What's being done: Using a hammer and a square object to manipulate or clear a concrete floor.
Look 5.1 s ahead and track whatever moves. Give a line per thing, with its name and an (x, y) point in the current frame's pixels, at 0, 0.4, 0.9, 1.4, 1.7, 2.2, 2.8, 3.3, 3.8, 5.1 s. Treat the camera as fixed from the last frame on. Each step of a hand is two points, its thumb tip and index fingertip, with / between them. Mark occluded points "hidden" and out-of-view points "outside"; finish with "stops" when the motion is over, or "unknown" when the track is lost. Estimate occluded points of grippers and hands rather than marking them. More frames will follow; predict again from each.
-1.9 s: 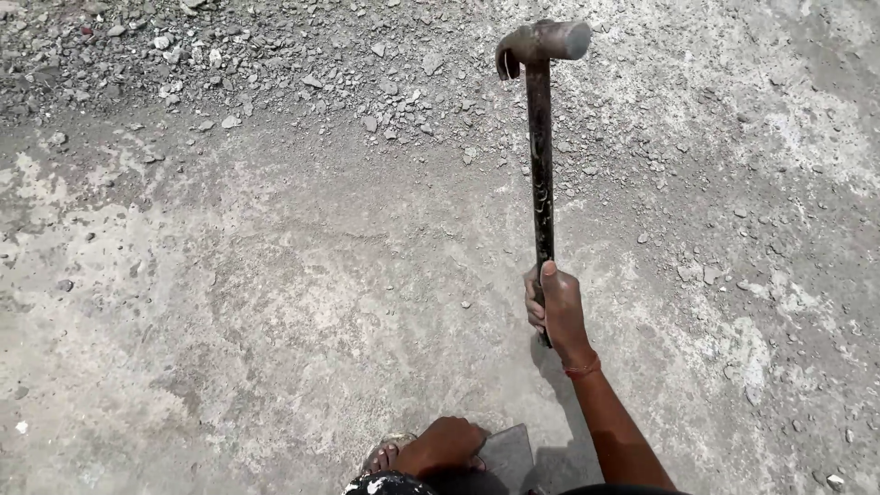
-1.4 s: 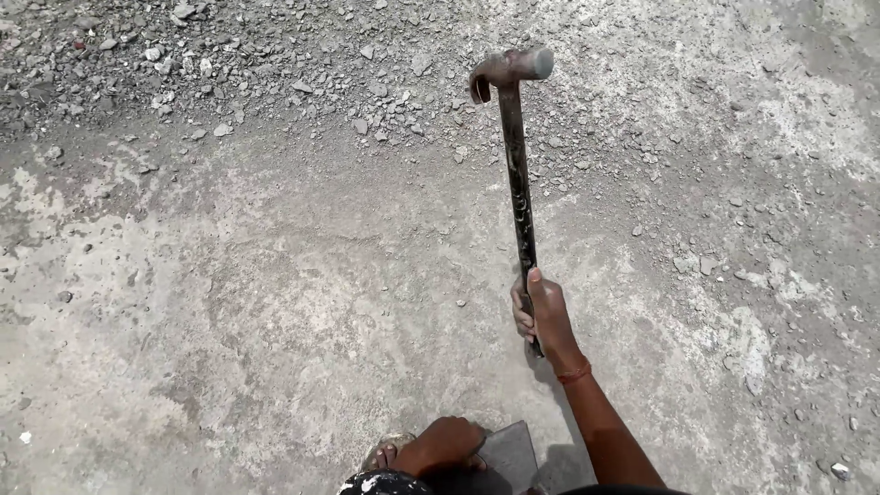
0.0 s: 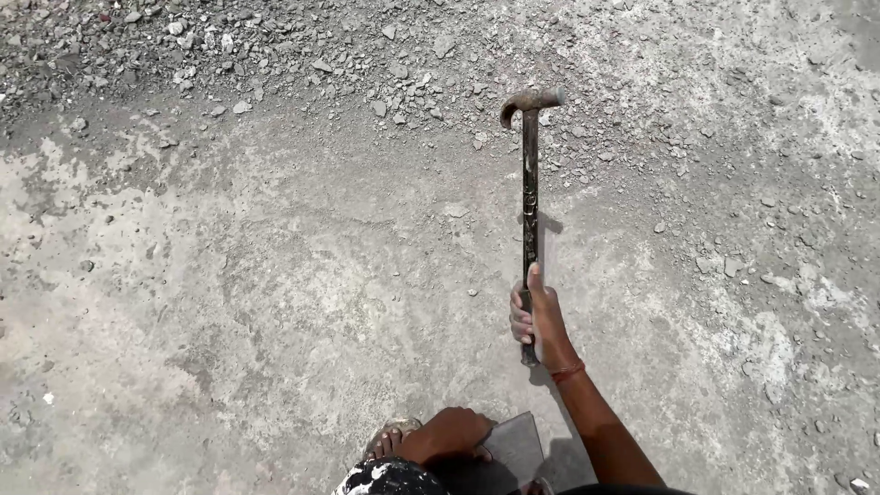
claw hammer with black handle: (529, 220) (527, 292) (529, 281) (528, 300) (644, 235) (677, 250) (585, 291) (469, 325) (400, 343) (298, 262)
flat rectangular metal scraper plate: (510, 445) (508, 438) (499, 432) (495, 427) (499, 441) (492, 431) (475, 427) (441, 443) (408, 458) (461, 324)
left hand: (482, 457)/(484, 439) (485, 446)/(481, 427) (473, 438)/(469, 428) (474, 452)/(465, 434) (470, 450)/(469, 436) (466, 447)/(459, 428) (456, 436)/(441, 412) (473, 368)/(477, 366) (373, 377)/(353, 403) (295, 287)/(301, 318)
right hand: (536, 267)/(522, 307) (536, 317)/(535, 355) (536, 316)/(536, 352) (533, 346)/(530, 380) (599, 314)/(571, 329) (616, 321)/(583, 342) (572, 351)/(543, 366) (446, 387)/(464, 377) (434, 457)/(422, 422) (468, 334)/(456, 310)

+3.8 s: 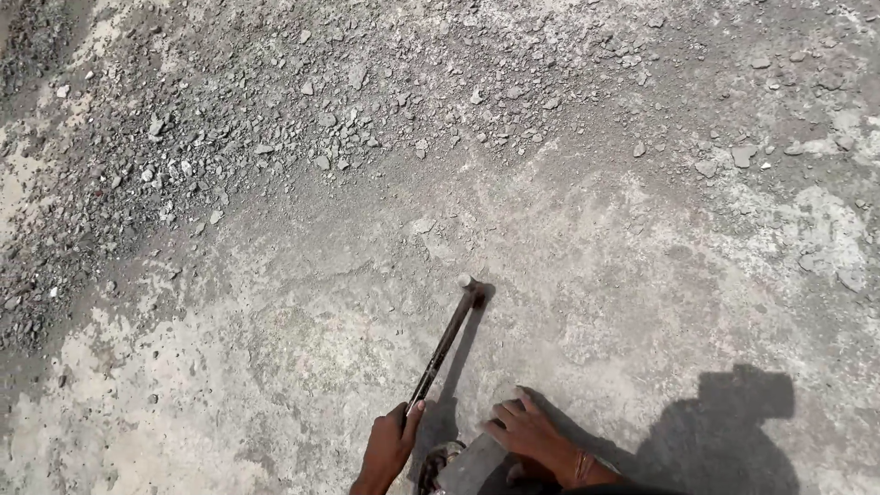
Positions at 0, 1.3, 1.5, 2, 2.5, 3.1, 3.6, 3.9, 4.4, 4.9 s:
claw hammer with black handle: (436, 360) (320, 322) (319, 327) (357, 332) (372, 308) (331, 277) (363, 310) (395, 279) (350, 277) (278, 275)
flat rectangular metal scraper plate: (481, 465) (478, 325) (449, 240) (469, 271) (510, 126) (622, 138) hidden hidden hidden hidden
left hand: (418, 401)/(412, 429) (324, 345)/(340, 370) (325, 348)/(341, 370) (366, 374)/(371, 390) (372, 339)/(370, 371) (343, 326)/(360, 354) (337, 354)/(329, 354) (394, 336)/(384, 359) (367, 324)/(378, 345) (321, 315)/(350, 329)
right hand: (507, 456)/(485, 426) (489, 333)/(470, 313) (451, 245)/(449, 238) (478, 286)/(460, 264) (536, 142)/(536, 131) (651, 144)/(649, 143) (654, 155)/(659, 158) (642, 160)/(649, 167) stops

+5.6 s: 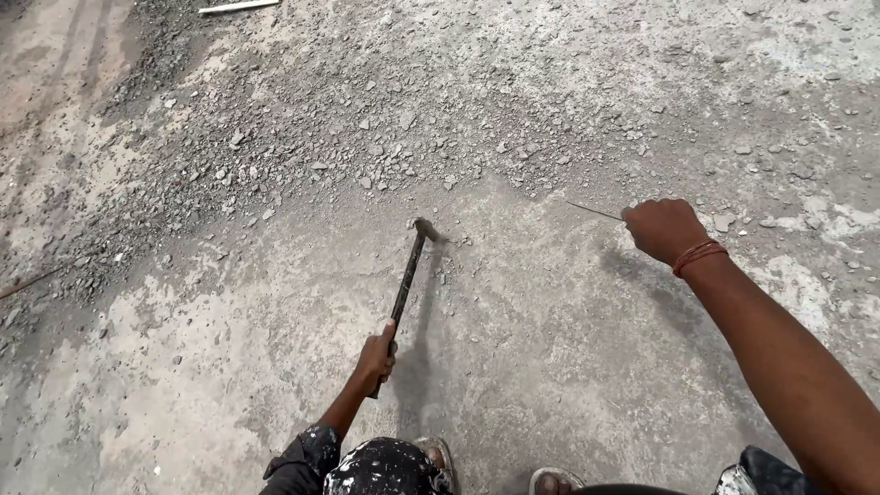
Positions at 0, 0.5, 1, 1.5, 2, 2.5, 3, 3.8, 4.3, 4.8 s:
claw hammer with black handle: (400, 302) (393, 305) (362, 319) (352, 317) (345, 320) (306, 319) (330, 305) (364, 285) (309, 297) (363, 312)
flat rectangular metal scraper plate: (616, 217) (600, 212) (602, 215) (597, 221) (579, 229) (568, 234) (567, 246) (560, 250) (570, 247) (563, 259)
left hand: (396, 326)/(393, 358) (382, 330)/(379, 363) (359, 352)/(363, 386) (355, 349)/(355, 375) (332, 337)/(340, 364) (330, 350)/(337, 374) (349, 341)/(356, 367) (351, 335)/(355, 367) (318, 342)/(331, 374) (343, 353)/(350, 388)
right hand: (637, 224)/(636, 228) (625, 220)/(624, 223) (626, 218)/(628, 221) (620, 223)/(622, 226) (605, 229)/(603, 231) (594, 234)/(591, 237) (591, 244)/(590, 247) (582, 254)/(583, 255) (592, 247)/(595, 250) (584, 261)/(583, 263)

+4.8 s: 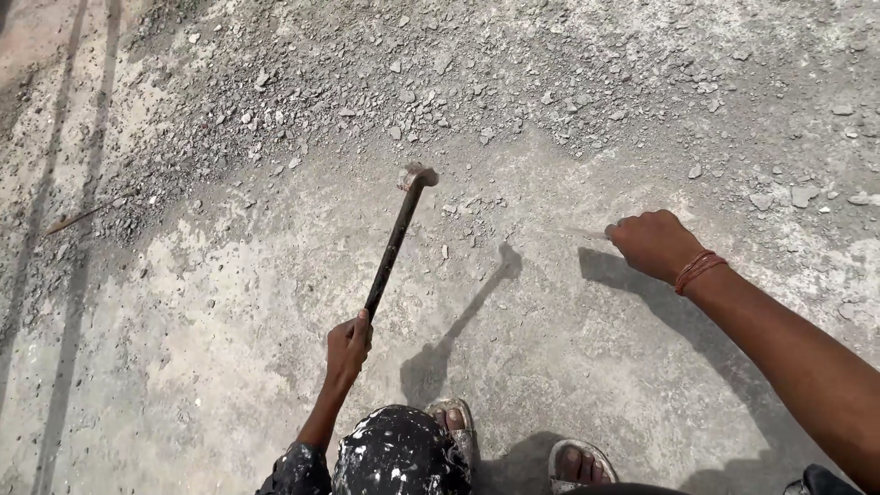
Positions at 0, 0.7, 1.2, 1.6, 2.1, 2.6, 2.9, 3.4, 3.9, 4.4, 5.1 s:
claw hammer with black handle: (384, 272) (386, 223) (443, 168) (429, 245) (428, 209) (366, 206) (374, 238) (378, 267) (312, 264) (333, 274) (374, 220)
flat rectangular metal scraper plate: (601, 235) (611, 242) (617, 262) (571, 356) (555, 331) (531, 289) (509, 238) (466, 288) (461, 185) (528, 44) (655, 104)
left hand: (362, 312)/(367, 346) (380, 280)/(385, 304) (423, 227)/(424, 258) (424, 274)/(423, 285) (425, 251)/(421, 277) (381, 254)/(400, 282) (384, 274)/(402, 300) (385, 304)/(399, 328) (353, 302)/(375, 324) (359, 319)/(378, 336) (383, 271)/(400, 305)
right hand: (624, 240)/(623, 241) (641, 248)/(637, 244) (637, 262)/(639, 259) (591, 338)/(589, 332) (582, 325)/(580, 322) (525, 303)/(507, 288) (506, 253)/(492, 235) (467, 295)/(459, 279) (464, 199)/(452, 180) (531, 63)/(535, 61) (672, 120)/(671, 118)

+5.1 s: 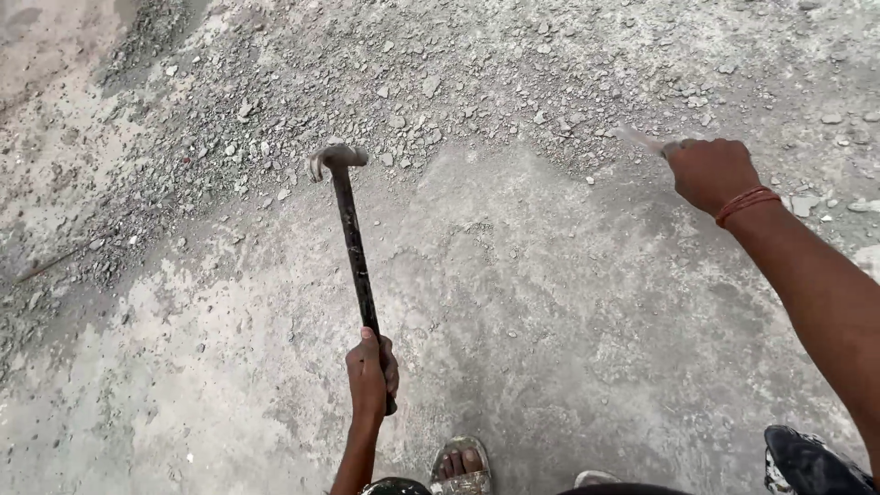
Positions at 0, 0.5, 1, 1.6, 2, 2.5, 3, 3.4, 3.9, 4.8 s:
claw hammer with black handle: (360, 275) (359, 221) (304, 238) (332, 215) (389, 275) (380, 313) (416, 313) (397, 351) (403, 362) (370, 342)
flat rectangular metal scraper plate: (663, 147) (618, 220) (625, 225) (610, 236) (615, 239) (613, 244) (604, 251) (592, 252) (592, 250) (602, 252)
left hand: (371, 333)/(390, 368) (363, 293)/(376, 326) (330, 288)/(352, 312) (355, 277)/(369, 298) (377, 328)/(378, 362) (376, 356)/(388, 389) (398, 348)/(397, 385) (383, 390)/(388, 424) (396, 400)/(394, 439) (380, 390)/(400, 404)
right hand: (682, 166)/(679, 163) (617, 226)/(611, 219) (622, 228)/(623, 228) (610, 240)/(610, 239) (610, 245)/(614, 245) (610, 255)/(612, 254) (597, 258)/(603, 260) stops

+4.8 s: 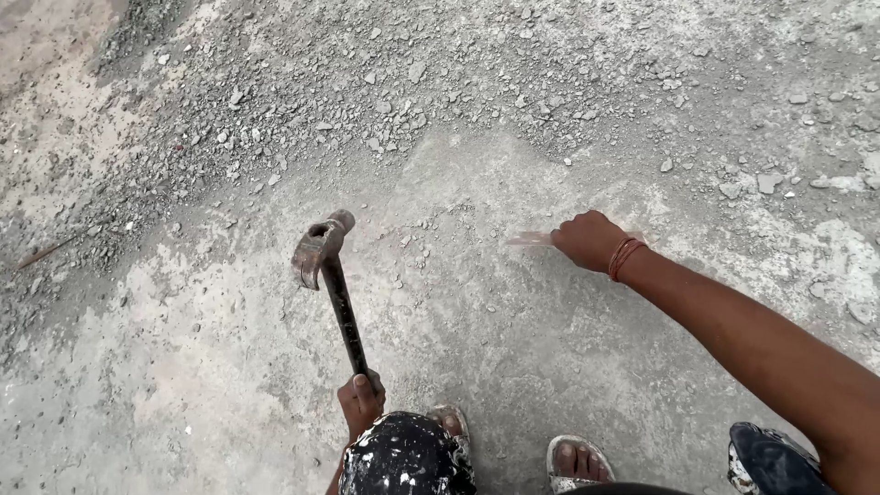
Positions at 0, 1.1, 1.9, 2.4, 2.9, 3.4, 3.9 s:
claw hammer with black handle: (349, 330) (312, 340) (340, 354) (379, 302) (391, 273) (365, 250) (304, 308)
flat rectangular metal scraper plate: (571, 239) (579, 240) (578, 239) (579, 265) (568, 262) (569, 259) (500, 318)
left hand: (358, 375)/(379, 389) (347, 384)/(371, 391) (344, 407)/(359, 435) (381, 335)/(386, 358) (390, 310)/(390, 339) (370, 294)/(380, 317) (291, 348)/(293, 380)
right hand: (570, 245)/(574, 244) (575, 247)/(578, 246) (583, 249)/(585, 250) (574, 272)/(578, 270) (568, 266)/(572, 266) (571, 264)/(573, 263) (499, 334)/(487, 320)

